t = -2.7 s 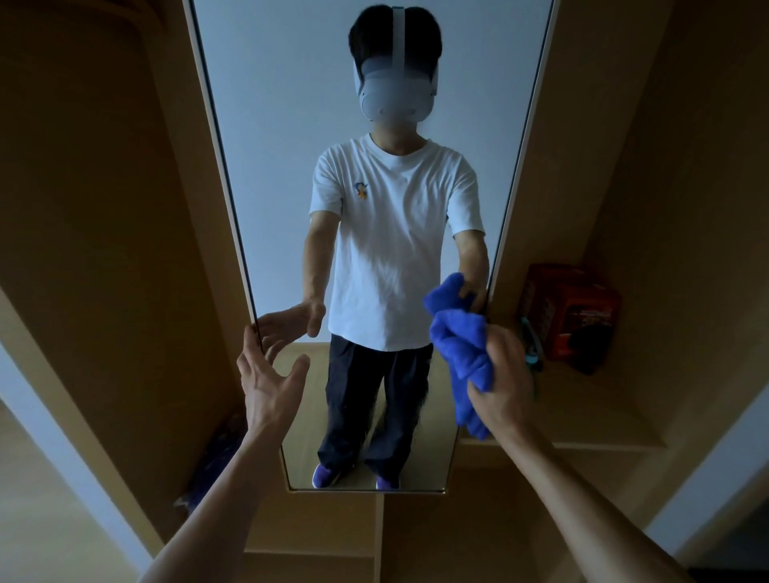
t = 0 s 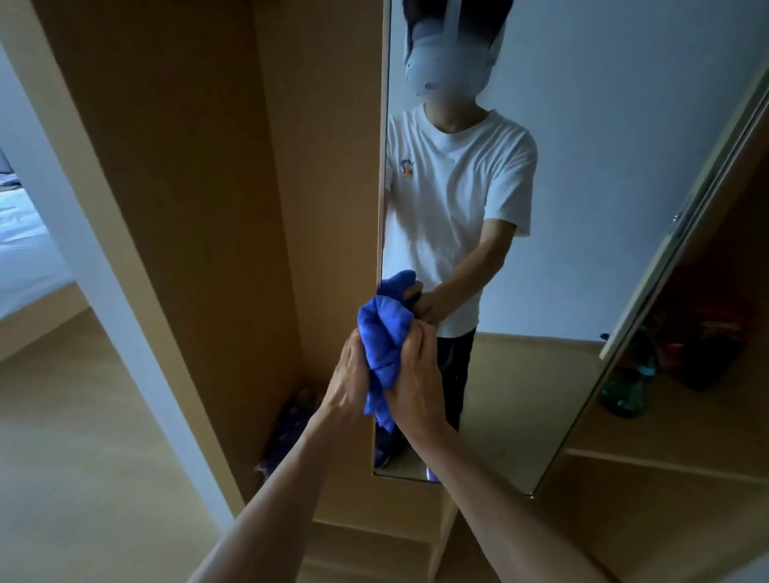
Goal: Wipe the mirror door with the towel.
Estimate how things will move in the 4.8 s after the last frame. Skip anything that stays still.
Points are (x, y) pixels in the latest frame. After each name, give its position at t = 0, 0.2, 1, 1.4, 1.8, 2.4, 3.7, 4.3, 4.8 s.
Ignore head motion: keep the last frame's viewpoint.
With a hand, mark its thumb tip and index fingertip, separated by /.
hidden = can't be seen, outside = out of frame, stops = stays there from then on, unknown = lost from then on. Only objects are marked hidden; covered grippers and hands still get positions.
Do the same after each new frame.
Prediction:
blue towel: hidden (412, 347) (429, 373) (425, 374) (422, 372) (422, 387) (454, 387) (470, 404) (497, 403)

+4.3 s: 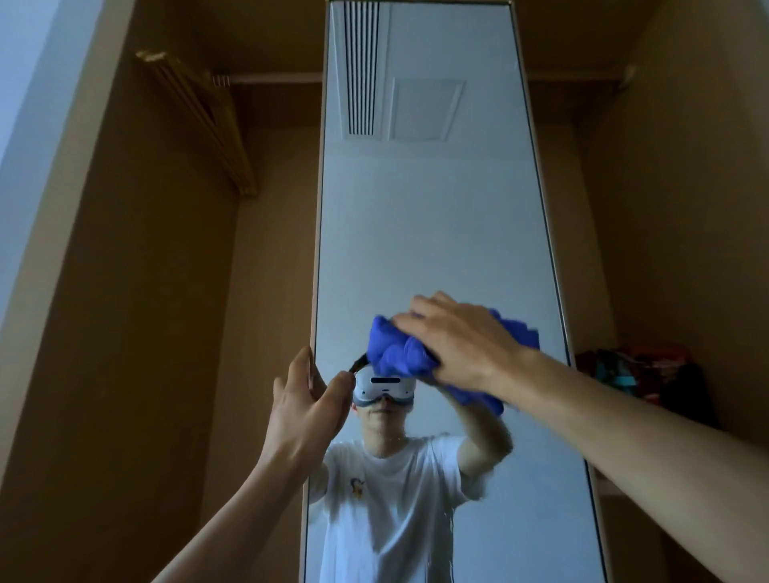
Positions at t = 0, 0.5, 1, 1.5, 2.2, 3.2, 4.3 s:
blue towel: (433, 353) (462, 338) (498, 327) (527, 375) (554, 339) (323, 346) (545, 343)
left hand: (347, 368)/(309, 341) (363, 374)/(310, 344) (365, 373)/(310, 347) (369, 375)/(309, 346) (364, 369)/(310, 343) (300, 349)/(321, 388) (330, 349)/(347, 356)
right hand: (418, 354)/(400, 336) (445, 336)/(436, 324) (484, 310)/(466, 297) (515, 375)/(490, 343) (563, 310)/(577, 296) (326, 322)/(336, 296) (557, 309)/(574, 297)

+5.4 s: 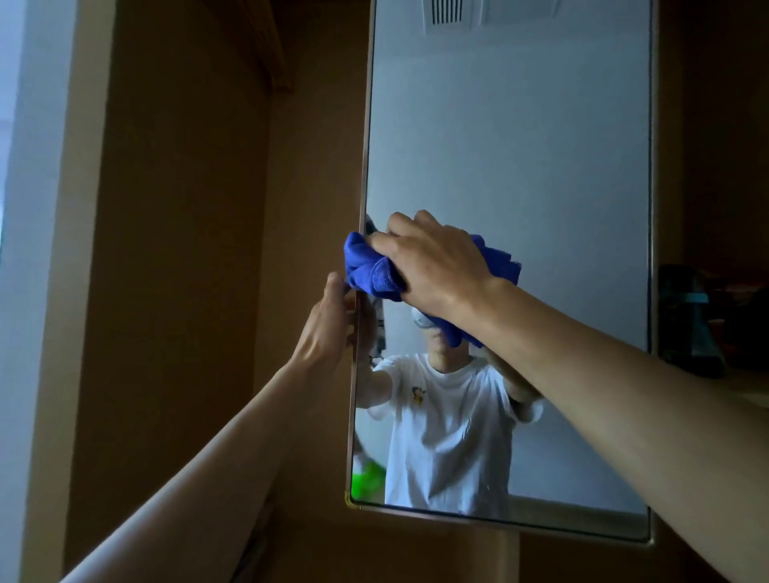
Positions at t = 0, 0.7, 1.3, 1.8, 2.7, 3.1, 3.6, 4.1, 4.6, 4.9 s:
blue towel: (415, 275) (416, 372) (430, 299) (432, 369) (499, 382) (546, 279) (561, 395) (620, 281) (604, 388) (637, 353)
left hand: (333, 272)/(375, 295) (335, 297)/(373, 309) (332, 299)/(376, 317) (352, 309)/(373, 328) (386, 320)/(380, 341) (395, 324)/(372, 331) (400, 336)/(351, 316) (410, 341)/(349, 315) (418, 348)/(358, 318) (417, 351)/(356, 320)
right hand: (397, 265)/(380, 245) (380, 384)/(363, 353) (405, 296)/(393, 267) (410, 362)/(385, 331) (480, 372)/(445, 346) (522, 273)/(512, 243) (541, 398)/(510, 364) (610, 282)/(593, 242) (604, 376)/(611, 341) (642, 323)/(665, 307)

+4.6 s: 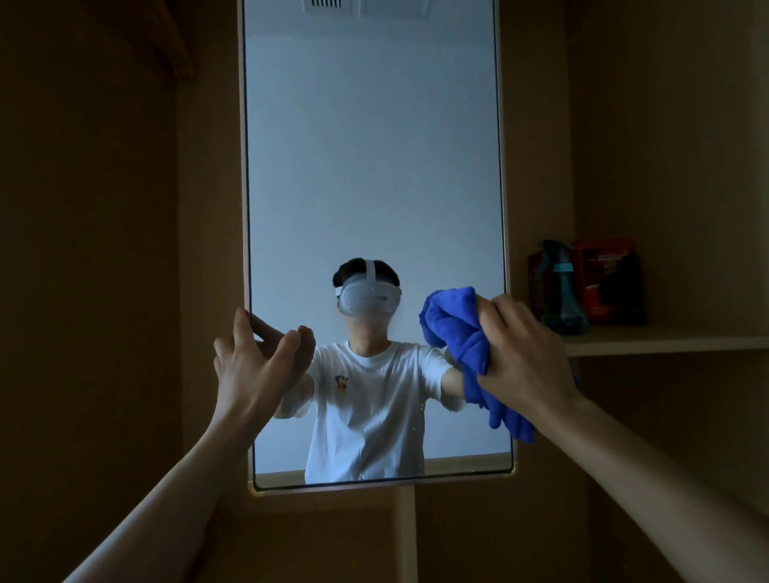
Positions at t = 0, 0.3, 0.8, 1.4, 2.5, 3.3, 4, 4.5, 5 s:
blue towel: (471, 351) (493, 318) (459, 315) (252, 330) (481, 320) (295, 354) (298, 378) (309, 449) (306, 413)
left hand: (301, 331)/(251, 309) (298, 333)/(250, 310) (278, 332)/(244, 298) (210, 317)/(264, 332) (233, 327)/(238, 305) (213, 331)/(258, 320) (212, 355)/(265, 354) (213, 360)/(263, 363) (217, 367)/(260, 370)
right hand: (471, 340)/(476, 310) (492, 291)/(513, 276) (445, 294)/(478, 269) (258, 303)/(270, 278) (484, 302)/(511, 285) (296, 350)/(282, 321) (276, 375)/(271, 350) (288, 469)/(267, 422) (294, 408)/(277, 376)

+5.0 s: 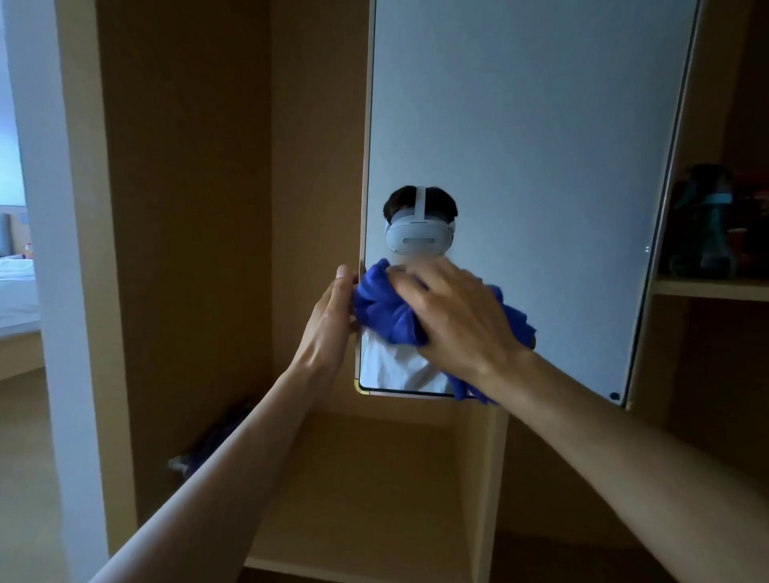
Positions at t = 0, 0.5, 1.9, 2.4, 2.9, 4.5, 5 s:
blue towel: (423, 319) (422, 380) (494, 374) (541, 313) (547, 384) (600, 356) (416, 345)
left hand: (342, 264)/(376, 275) (353, 285)/(381, 299) (402, 330)/(383, 307) (411, 329)/(355, 295) (410, 333)/(356, 297) (391, 321)/(356, 286) (349, 303)/(374, 291)
right hand: (412, 312)/(396, 280) (398, 406)/(383, 360) (480, 377)/(452, 350) (530, 314)/(501, 286) (532, 385)/(499, 358) (587, 352)/(625, 339) (421, 344)/(449, 309)

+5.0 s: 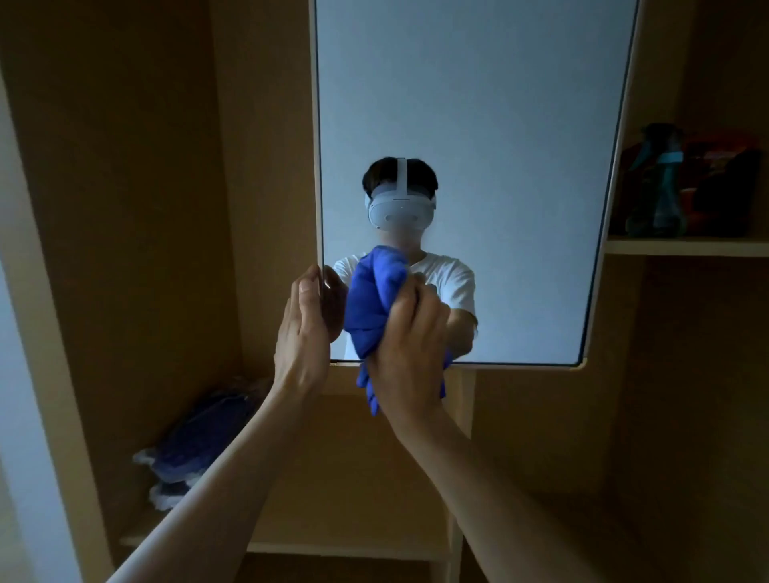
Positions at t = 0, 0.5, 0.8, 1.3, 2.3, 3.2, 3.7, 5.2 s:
blue towel: (379, 319) (354, 318) (462, 299) (565, 282) (332, 369) (381, 111) outside outside
left hand: (303, 278)/(330, 264) (285, 270)/(336, 273) (296, 274)/(336, 279) (317, 266)/(329, 265) (285, 276)/(347, 293) (311, 13)/(334, 56) outside outside
right hand: (384, 317)/(410, 280) (355, 304)/(366, 270) (460, 290)/(479, 265) (574, 266)/(596, 260) (334, 370)/(341, 323) (387, 113)/(385, 84) outside outside

